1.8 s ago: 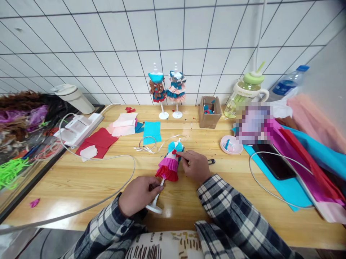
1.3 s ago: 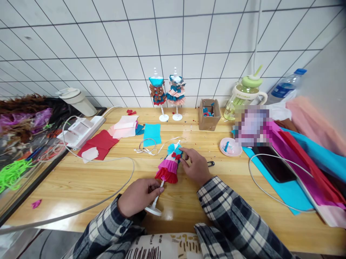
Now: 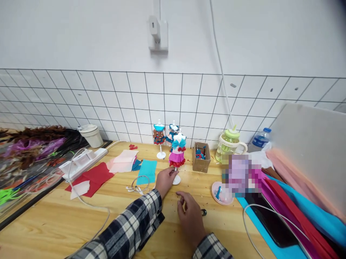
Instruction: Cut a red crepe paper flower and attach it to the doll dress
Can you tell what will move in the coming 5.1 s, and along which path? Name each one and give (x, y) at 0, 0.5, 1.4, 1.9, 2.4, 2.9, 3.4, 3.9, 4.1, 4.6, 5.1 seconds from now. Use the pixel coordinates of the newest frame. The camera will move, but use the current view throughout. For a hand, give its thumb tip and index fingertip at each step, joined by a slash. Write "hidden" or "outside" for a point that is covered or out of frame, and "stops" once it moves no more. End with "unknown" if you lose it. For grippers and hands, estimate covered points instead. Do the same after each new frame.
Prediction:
mini mannequin in pink and teal dress: (177, 157) (177, 158) (173, 158) (168, 149) (170, 151) (173, 152) (174, 154) stops
black thread snips: (203, 212) (203, 212) (203, 212) (203, 212) (203, 212) (203, 212) (203, 212) (195, 216) (195, 212) (194, 209) (194, 206)
red crepe paper sheet: (93, 178) (93, 178) (93, 178) (93, 178) (93, 178) (93, 178) (93, 178) (93, 178) (95, 176) (93, 164) (122, 166)
small pale pink paper scrap: (80, 189) (80, 189) (80, 189) (80, 189) (80, 189) (80, 189) (80, 189) (80, 189) (80, 189) (73, 169) (95, 186)
small red paper bow: (182, 149) (181, 154) (174, 155) (170, 142) (172, 145) (174, 148) (176, 151) stops
left hand: (177, 171)/(177, 171) (177, 171)/(176, 171) (175, 171)/(174, 172) (170, 162)/(170, 162) (171, 163)/(171, 163) (173, 167)/(173, 166) (139, 183)/(145, 180) (117, 181)/(121, 174) (109, 181)/(107, 176) (85, 175)/(85, 174) (118, 177)/(117, 174)
right hand: (182, 203)/(177, 194) (179, 205)/(174, 196) (180, 206)/(174, 197) (179, 205)/(174, 198) (177, 206)/(172, 199) (177, 207)/(172, 200) (188, 209)/(183, 204) (202, 215)/(197, 212) (202, 211)/(199, 211) (200, 211)/(198, 211) (199, 208)/(198, 207)

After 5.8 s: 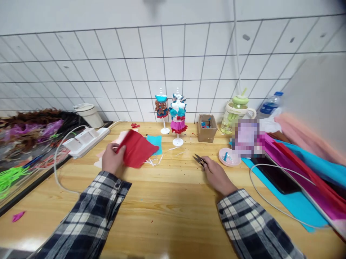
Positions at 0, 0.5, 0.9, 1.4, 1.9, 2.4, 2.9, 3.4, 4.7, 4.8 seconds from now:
black thread snips: (201, 161) (195, 170) (194, 179) (211, 165) (214, 158) (187, 189) (184, 189) (183, 186) stops
red crepe paper sheet: (137, 149) (176, 164) (179, 178) (181, 170) (176, 163) (170, 159) (172, 162) stops
left hand: (125, 147)/(120, 146) (176, 176)/(177, 156) (178, 178)/(181, 170) (173, 171)/(179, 165) (168, 167)/(174, 161) (165, 163)/(168, 156) (169, 167)/(171, 157) (170, 170)/(172, 156) (169, 167)/(169, 155) (169, 167)/(169, 155)
right hand: (204, 165)/(200, 161) (184, 169)/(180, 166) (183, 182)/(177, 177) (198, 165)/(200, 161) (208, 156)/(206, 157) (183, 175)/(180, 188) (181, 177)/(181, 190) stops

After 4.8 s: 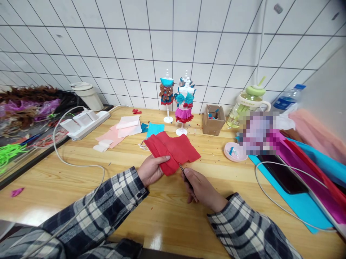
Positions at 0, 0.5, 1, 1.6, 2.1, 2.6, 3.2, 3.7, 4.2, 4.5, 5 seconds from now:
black thread snips: (185, 176) (185, 178) (185, 178) (184, 173) (182, 173) (183, 171) (183, 171) (182, 170) (185, 166) (185, 167) (182, 169)
red crepe paper sheet: (172, 152) (174, 153) (174, 154) (174, 155) (174, 154) (174, 154) (173, 154) (173, 156) (170, 157) (166, 156) (168, 171)
left hand: (171, 157)/(172, 144) (174, 160)/(175, 146) (174, 161)/(178, 150) (173, 161)/(177, 150) (174, 161)/(177, 152) (174, 162)/(177, 152) (174, 161)/(176, 150) (176, 165)/(179, 156) (156, 160)/(173, 154) (128, 146)/(157, 151) (161, 163)/(167, 160)
right hand: (184, 168)/(184, 180) (183, 169)/(185, 180) (183, 168)/(184, 180) (183, 169)/(185, 180) (183, 168)/(185, 179) (183, 168)/(184, 176) (184, 167)/(185, 176) (184, 167)/(182, 171) (187, 165)/(182, 166) (187, 165)/(187, 172) (185, 170)/(182, 174)

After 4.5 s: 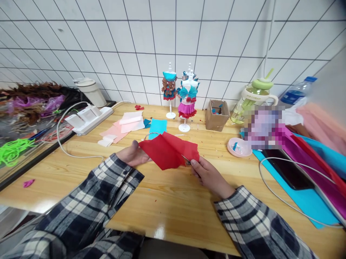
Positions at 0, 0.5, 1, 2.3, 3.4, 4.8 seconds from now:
red crepe paper sheet: (170, 150) (171, 165) (175, 164) (178, 165) (178, 163) (178, 169)
left hand: (132, 140)/(160, 145) (165, 157)/(171, 154) (173, 163)/(174, 154) (176, 170)/(178, 158) (176, 170)/(176, 154) (177, 164)/(174, 149)
right hand: (191, 159)/(191, 166) (188, 164)/(186, 168) (193, 159)/(195, 172) (194, 160)/(203, 174) (194, 160)/(207, 173) (189, 161)/(194, 175)

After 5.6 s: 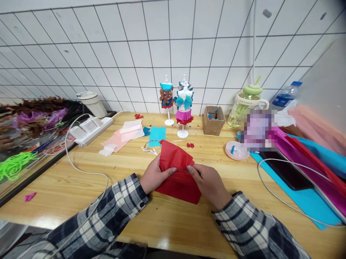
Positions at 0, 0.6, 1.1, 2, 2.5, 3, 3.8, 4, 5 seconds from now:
left hand: (177, 168)/(173, 154) (176, 166)/(171, 154) (178, 168)/(174, 158) (180, 170)/(175, 158) (180, 171)/(177, 160) (181, 175)/(180, 164) (177, 172)/(178, 159) (178, 175)/(180, 163) (180, 177)/(183, 163)

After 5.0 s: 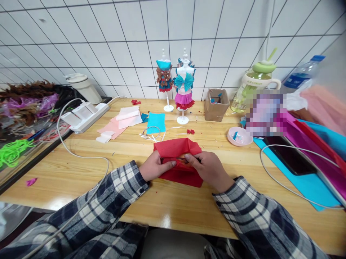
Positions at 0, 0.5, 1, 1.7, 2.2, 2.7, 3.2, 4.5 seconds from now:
black thread snips: (183, 160) (181, 161) (180, 161) (180, 163) (180, 163) (179, 165) (178, 166) (182, 163)
left hand: (178, 163)/(182, 150) (179, 165)/(185, 154) (181, 166)/(186, 153) (182, 167)/(188, 150) (182, 168)/(188, 150) (183, 169)/(190, 152) (183, 172)/(191, 155) (182, 166)/(185, 161)
right hand: (186, 155)/(187, 165) (183, 158)/(185, 164) (183, 159)/(183, 163) (182, 160)/(184, 162) (182, 159)/(186, 164) (184, 161)/(185, 166) (180, 161)/(183, 168) (188, 153)/(193, 163)

